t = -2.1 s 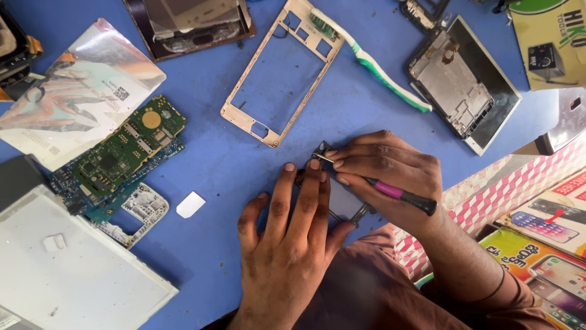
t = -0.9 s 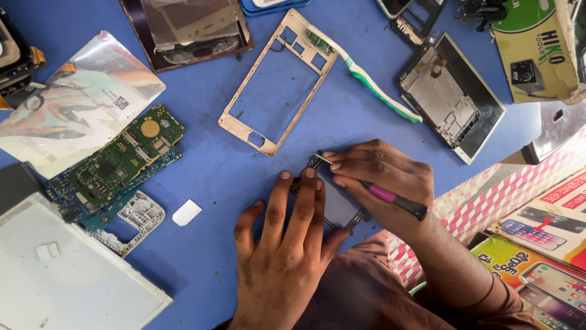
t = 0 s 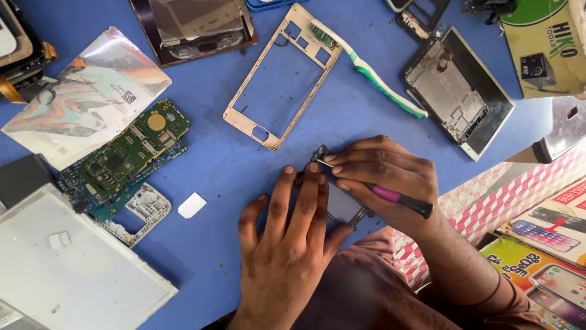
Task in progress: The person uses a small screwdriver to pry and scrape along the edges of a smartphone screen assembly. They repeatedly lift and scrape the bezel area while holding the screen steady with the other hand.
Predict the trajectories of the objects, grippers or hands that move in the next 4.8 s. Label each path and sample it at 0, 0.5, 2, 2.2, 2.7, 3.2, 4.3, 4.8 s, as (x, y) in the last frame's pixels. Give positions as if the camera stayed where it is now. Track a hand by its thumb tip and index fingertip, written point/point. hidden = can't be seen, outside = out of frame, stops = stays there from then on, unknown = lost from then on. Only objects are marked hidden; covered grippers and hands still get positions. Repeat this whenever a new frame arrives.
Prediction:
small screwdriver with purple and black handle: (375, 189) (376, 187) (388, 181) (384, 182) (385, 182) (382, 177) (387, 181) (385, 181)
right hand: (335, 180)/(341, 166) (336, 180)/(342, 166) (346, 169)/(351, 160) stops

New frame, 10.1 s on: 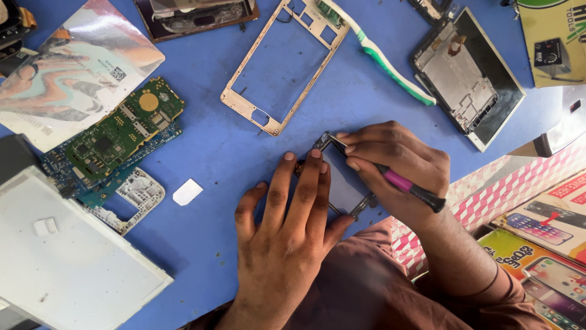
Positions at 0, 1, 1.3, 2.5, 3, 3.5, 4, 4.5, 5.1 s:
small screwdriver with purple and black handle: (387, 174) (393, 172) (389, 172) (390, 177) (392, 176) (393, 174) (388, 176) (386, 179) (418, 167)
small black-bordered touchscreen glass: (337, 177) (337, 177) (337, 178) (338, 178) (342, 178) (342, 178) (341, 178) (339, 177) (350, 177)
left hand: (350, 216)/(317, 167) (350, 216)/(317, 166) (349, 216)/(317, 167) (350, 216)/(318, 168) (349, 212)/(324, 170) (347, 207)/(323, 175) (346, 206)/(319, 178) (344, 201)/(315, 176) (319, 182)/(311, 159)
right hand: (343, 158)/(354, 148) (346, 154)/(357, 146) (343, 157)/(354, 150) (344, 167)/(355, 155) (345, 173)/(356, 155) (350, 176)/(358, 154) (345, 172)/(355, 156) (339, 170)/(349, 155) (371, 174)/(379, 149)

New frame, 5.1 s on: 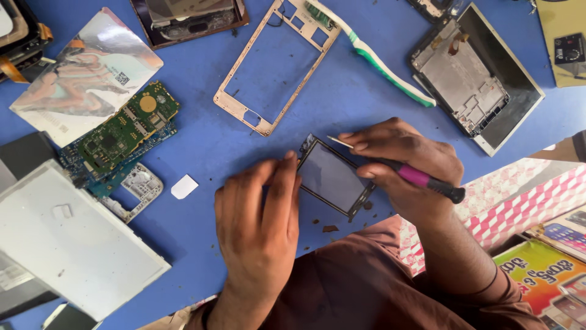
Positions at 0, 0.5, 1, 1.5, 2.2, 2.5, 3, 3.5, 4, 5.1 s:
small screwdriver with purple and black handle: (399, 170) (425, 181) (471, 182) (473, 188) (408, 184) (385, 187) (383, 180) (466, 193) (438, 193) (415, 149)
small black-bordered touchscreen glass: (334, 176) (348, 187) (349, 199) (349, 199) (349, 199) (349, 175) (356, 131) (382, 138) (399, 132) (380, 119)
left hand: (301, 179)/(290, 155) (310, 165)/(307, 162) (308, 223)/(289, 243) (315, 204)/(258, 167) (301, 223)/(275, 195) (301, 224)/(281, 200) (299, 241)/(272, 244) (301, 233)/(291, 224) (363, 203)/(356, 165) (359, 178)/(342, 145)
right hand: (350, 173)/(360, 148) (383, 190)/(383, 158) (463, 188)/(425, 151) (471, 190)/(431, 154) (387, 190)/(378, 164) (325, 195)/(351, 163) (347, 166)/(341, 164) (441, 191)/(446, 143) (395, 179)/(411, 157) (369, 140)/(375, 129)

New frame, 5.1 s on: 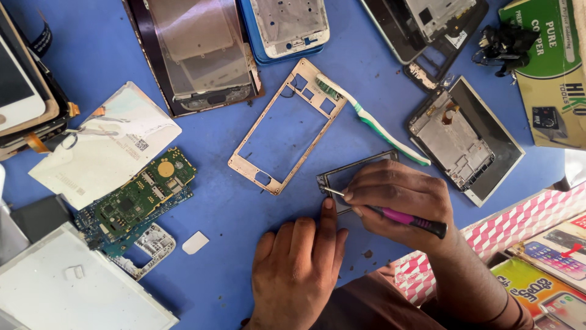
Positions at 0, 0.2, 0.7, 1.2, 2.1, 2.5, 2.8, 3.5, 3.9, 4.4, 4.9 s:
right hand: (349, 200)/(354, 194) (349, 203)/(354, 195) (329, 197)/(334, 192) (340, 200)/(343, 193) (346, 203)/(350, 193) (346, 201)/(349, 192) (346, 200)/(349, 195) (344, 204)/(348, 192) (346, 203)/(348, 191) stops

